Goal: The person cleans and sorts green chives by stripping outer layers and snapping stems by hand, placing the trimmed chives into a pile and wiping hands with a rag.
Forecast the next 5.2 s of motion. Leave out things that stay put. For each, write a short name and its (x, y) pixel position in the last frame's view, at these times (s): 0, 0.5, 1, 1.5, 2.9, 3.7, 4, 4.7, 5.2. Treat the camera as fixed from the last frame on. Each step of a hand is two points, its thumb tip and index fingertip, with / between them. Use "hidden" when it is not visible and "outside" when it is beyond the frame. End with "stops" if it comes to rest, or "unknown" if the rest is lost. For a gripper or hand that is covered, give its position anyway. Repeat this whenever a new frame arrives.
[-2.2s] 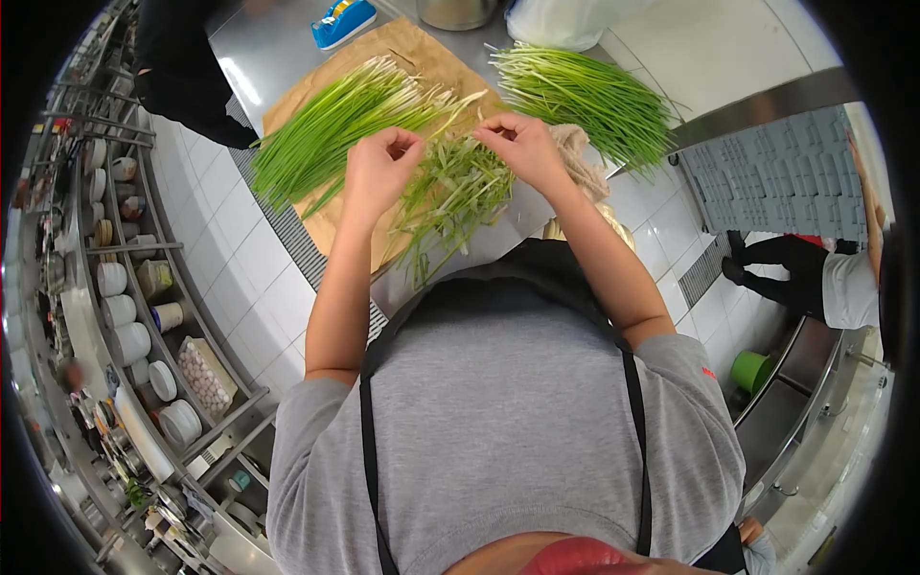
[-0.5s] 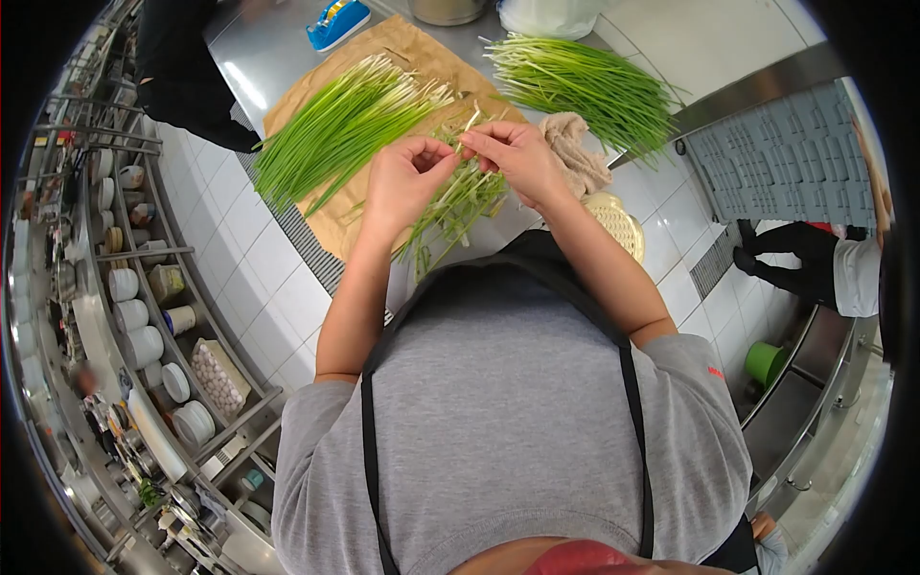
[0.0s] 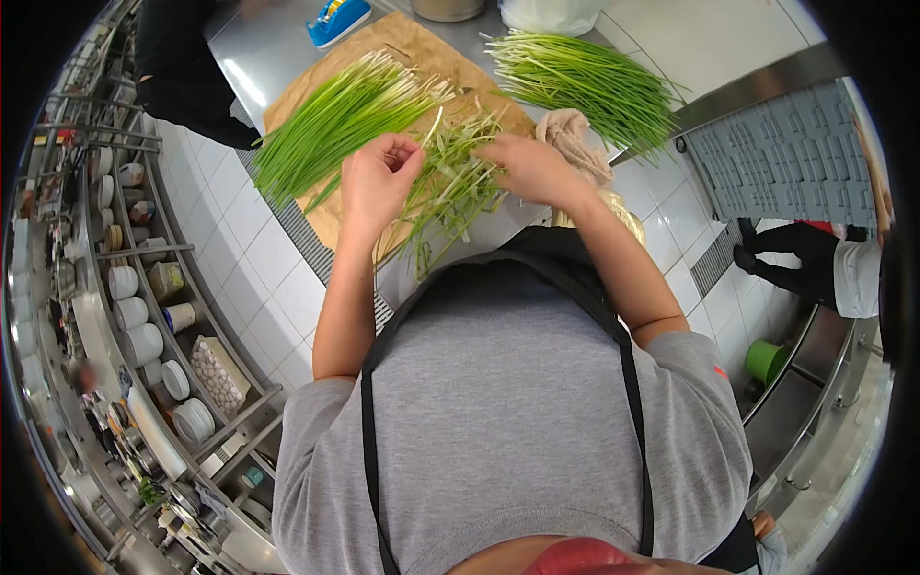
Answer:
green chive stalk: (425, 142) (429, 139) (451, 136) (642, 33) hidden hidden hidden hidden hidden
green chive stalk: hidden hidden hidden hidden (440, 127) (435, 127) (433, 129) (438, 112) (641, 24)
left hand: (418, 153)/(412, 152) (432, 162)/(428, 155) (446, 150)/(447, 150) (397, 180)/(401, 180) (432, 134)/(429, 135) (425, 125)/(426, 130) (432, 114)/(430, 107) (430, 105)/(447, 124) (430, 161)/(438, 180)
right hand: (488, 165)/(486, 158) (482, 137)/(466, 127) (463, 128)/(454, 124) (692, 35)/(682, 25) (469, 115)/(466, 119) (453, 131)/(446, 122) (437, 135)/(442, 136) (450, 95)/(440, 96) (679, 18)/(665, 7)

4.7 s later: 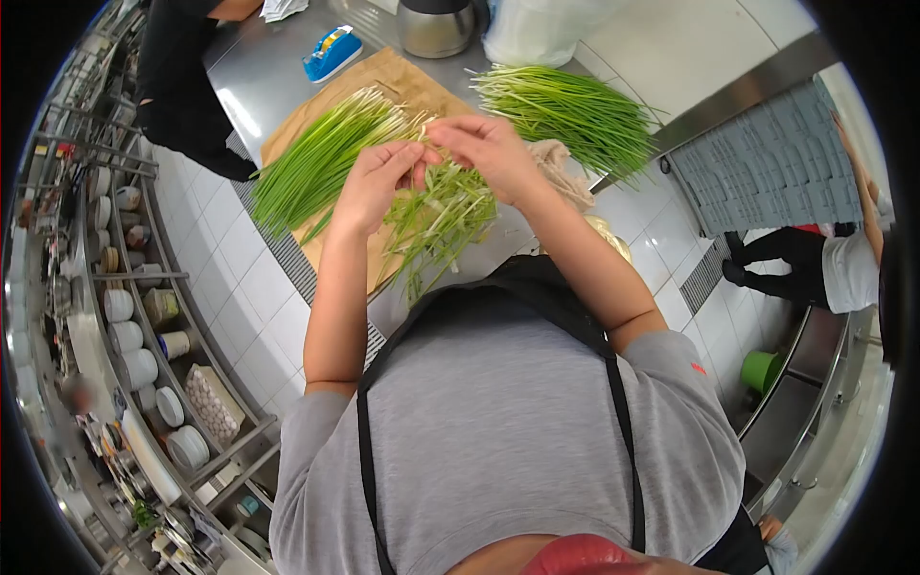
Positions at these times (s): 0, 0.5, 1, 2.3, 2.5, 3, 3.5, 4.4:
beige rag: (561, 170) (561, 170) (561, 170) (580, 165) (533, 187) (550, 179) stops
green chive stalk: (425, 149) (612, 54) (562, 89) hidden hidden hidden hidden hidden
green chive stalk: hidden hidden hidden hidden hidden (414, 144) (436, 168) (427, 161)
left hand: (418, 143)/(434, 161) (419, 195)/(427, 213) (415, 204)/(409, 204) (501, 172)/(498, 162) (397, 158)/(396, 147) (404, 155)/(400, 150) (423, 183)/(418, 182) (427, 179)/(421, 175)
right hand: (437, 133)/(427, 134) (647, 44)/(634, 35) (540, 57)/(542, 56) (588, 135)/(586, 135) (537, 171)/(542, 158) (456, 156)/(451, 155) (517, 90)/(510, 91) (434, 160)/(433, 155)

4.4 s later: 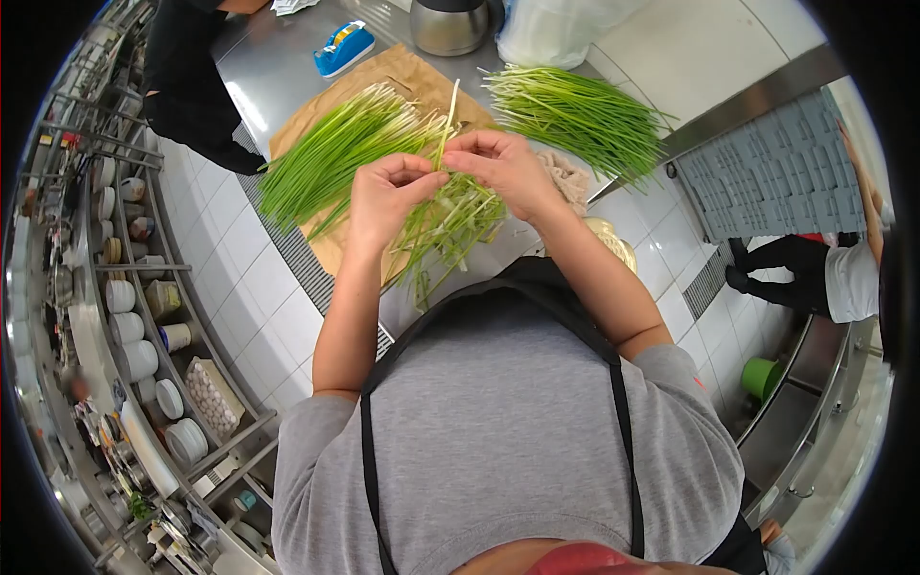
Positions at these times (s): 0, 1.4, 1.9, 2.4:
green chive stalk: (441, 158) (384, 154) (392, 171) (392, 168)
left hand: (440, 177)/(435, 172) (416, 154)/(412, 157) (427, 173)/(426, 178) (426, 166)/(426, 165)
right hand: (449, 157)/(447, 153) (449, 152)/(444, 154) (470, 114)/(468, 118) (444, 152)/(438, 154)

